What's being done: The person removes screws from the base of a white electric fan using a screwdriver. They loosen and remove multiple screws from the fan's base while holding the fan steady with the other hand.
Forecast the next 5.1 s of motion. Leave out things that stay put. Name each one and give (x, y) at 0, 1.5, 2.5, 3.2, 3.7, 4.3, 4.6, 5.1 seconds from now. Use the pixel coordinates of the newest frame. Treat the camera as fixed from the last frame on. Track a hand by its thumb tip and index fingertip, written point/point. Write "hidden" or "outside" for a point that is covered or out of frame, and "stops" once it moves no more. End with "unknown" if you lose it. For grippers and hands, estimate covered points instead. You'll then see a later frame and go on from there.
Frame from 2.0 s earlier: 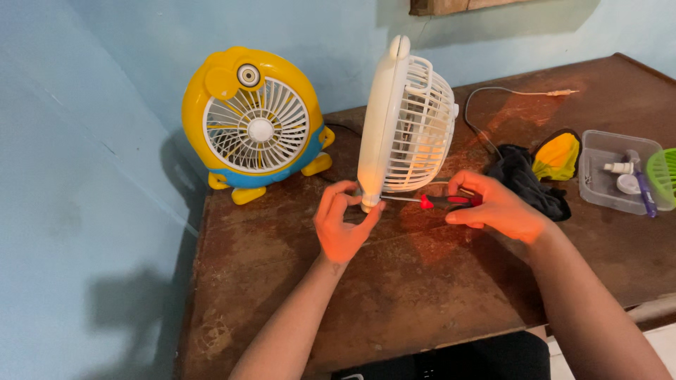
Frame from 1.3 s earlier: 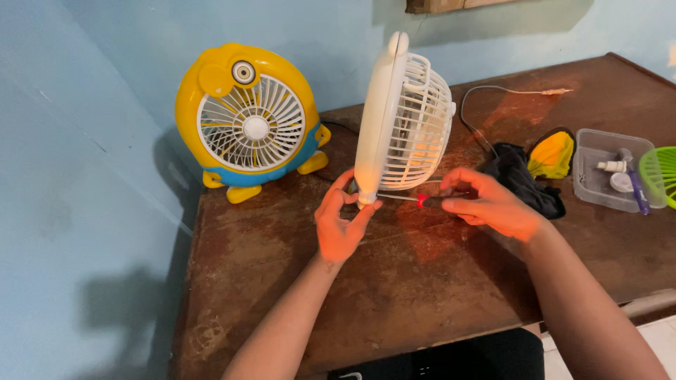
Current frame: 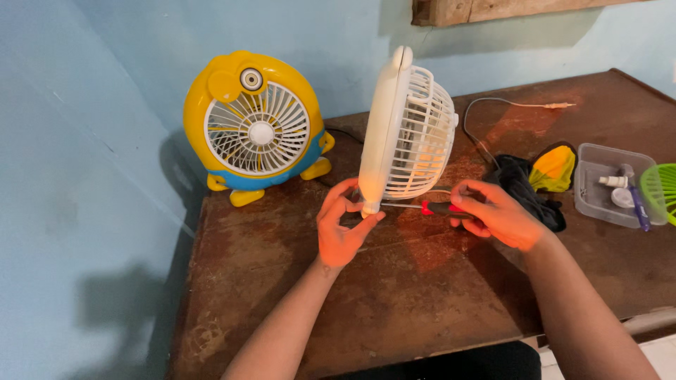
right hand: (457, 200)/(454, 205) (458, 198)/(445, 204) (457, 222)/(453, 206) (460, 212)/(456, 195) (465, 190)/(458, 201) (474, 188)/(463, 198) (479, 214)/(472, 199) (471, 198)/(463, 197)

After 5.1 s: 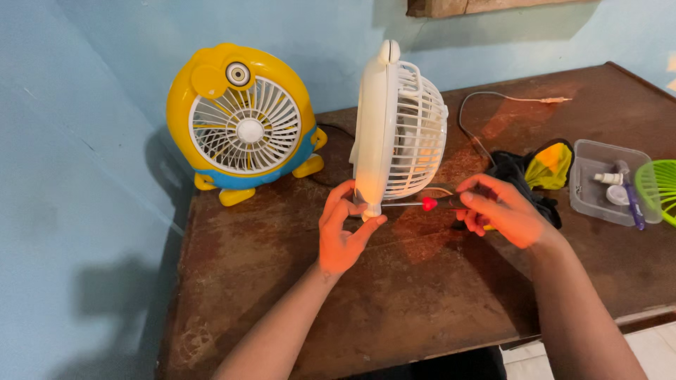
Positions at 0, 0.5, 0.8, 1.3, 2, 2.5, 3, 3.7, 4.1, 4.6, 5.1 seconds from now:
right hand: (466, 197)/(458, 195) (466, 211)/(457, 193) (471, 204)/(461, 189) (465, 211)/(457, 191) (453, 219)/(444, 210) (452, 215)/(444, 208) (467, 197)/(455, 204) (471, 186)/(470, 205) (460, 214)/(449, 200) (460, 217)/(453, 197) (467, 209)/(460, 191)

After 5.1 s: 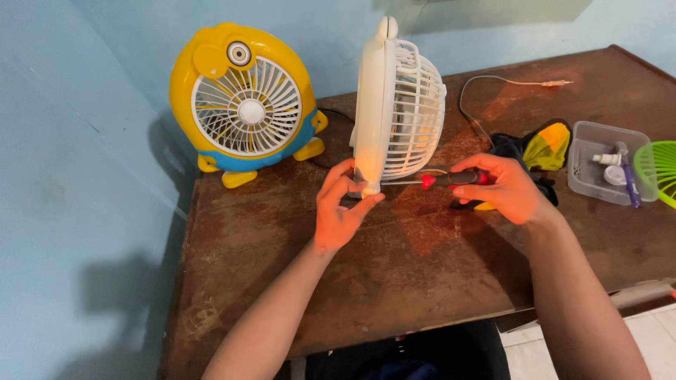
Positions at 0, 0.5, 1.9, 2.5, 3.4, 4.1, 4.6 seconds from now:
left hand: (380, 199)/(358, 192) (376, 201)/(361, 189) (357, 194)/(350, 156) (352, 190)/(348, 156) (367, 197)/(359, 160) (377, 201)/(360, 153) (379, 196)/(362, 194)
right hand: (460, 192)/(454, 174) (462, 177)/(450, 187) (464, 193)/(458, 181) (463, 190)/(456, 178) (460, 179)/(444, 179) (456, 181)/(446, 184) (454, 193)/(447, 185)

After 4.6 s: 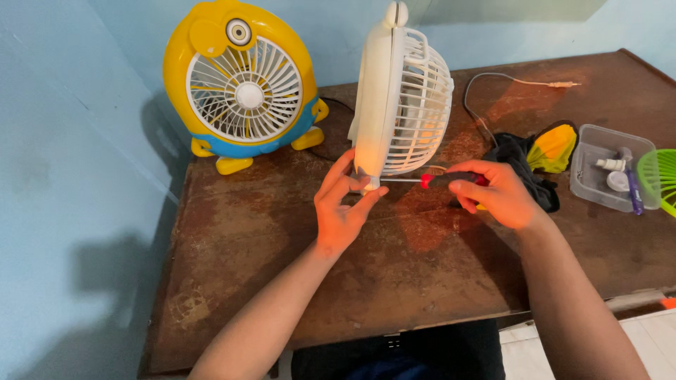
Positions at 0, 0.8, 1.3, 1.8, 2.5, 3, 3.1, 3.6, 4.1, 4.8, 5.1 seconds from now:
white electric fan: (400, 100) (403, 101) (402, 101) (403, 105) (405, 105) (408, 100) (410, 103) (411, 98) (408, 100) (375, 120) (367, 134)
red and black screwdriver: (437, 182) (439, 185) (438, 185) (437, 184) (439, 188) (468, 148) (466, 148) (468, 146) (468, 154) (473, 157) (472, 158)
left hand: (381, 189)/(364, 186) (381, 190)/(362, 187) (377, 196)/(373, 181) (362, 187)/(356, 156) (364, 185)/(354, 142) (401, 138)/(372, 85) (399, 135)/(373, 88) (398, 140)/(375, 95) (410, 139)/(367, 93) (376, 166)/(321, 130) (373, 184)/(335, 158)
right hand: (457, 189)/(450, 181) (462, 173)/(442, 170) (462, 170)/(447, 177) (455, 192)/(446, 178) (445, 203)/(441, 186) (472, 162)/(471, 144) (469, 160)/(467, 141) (470, 160)/(470, 140) (475, 158)/(469, 143) (463, 164)/(458, 151) (477, 157)/(454, 153)

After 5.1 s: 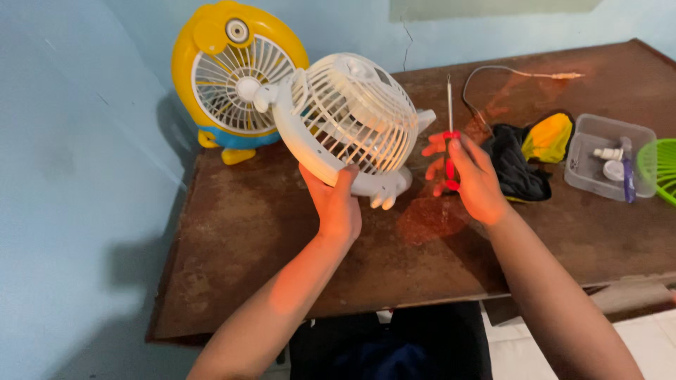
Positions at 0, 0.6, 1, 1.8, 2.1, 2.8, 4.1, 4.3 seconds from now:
white electric fan: (346, 122) (355, 128) (368, 139) (365, 139) stops
red and black screwdriver: (451, 145) (446, 147) (465, 149) (488, 132) (454, 138) (419, 139) (424, 146) (426, 145)
left hand: (353, 170)/(319, 147) (365, 178)/(339, 159) (378, 182)/(383, 176) (400, 155)/(408, 153) (423, 133)/(434, 114) (419, 133)/(429, 107) (421, 142)/(435, 117) (421, 142)/(438, 117)
right hand: (455, 143)/(434, 140) (445, 149)/(432, 142) (466, 147)/(458, 147) (506, 135)/(534, 106) (462, 134)/(471, 108) (421, 157)/(414, 143) (421, 166)/(421, 136) (421, 167)/(419, 151)

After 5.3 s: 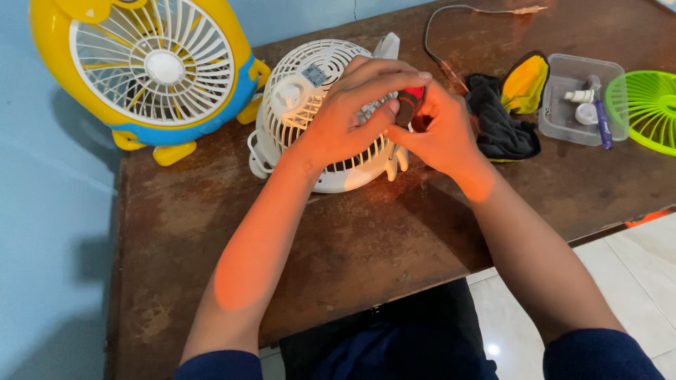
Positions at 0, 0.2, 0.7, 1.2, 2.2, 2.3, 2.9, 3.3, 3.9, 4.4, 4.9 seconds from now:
left hand: (393, 106)/(421, 80) (408, 113)/(417, 78) (417, 123)/(418, 73) (407, 103)/(416, 72) (416, 125)/(415, 83) (407, 116)/(409, 78) (409, 117)/(406, 74) (417, 124)/(412, 76) (416, 126)/(413, 80) (404, 117)/(409, 73) (407, 112)/(406, 68)
right hand: (388, 127)/(398, 102) (386, 132)/(393, 99) (395, 137)/(400, 99) (401, 133)/(395, 108) (392, 133)/(398, 93) (400, 140)/(398, 101) (391, 133)/(395, 95) (397, 130)/(400, 117) (398, 133)/(401, 100) (394, 127)/(393, 112) (392, 133)/(399, 101)

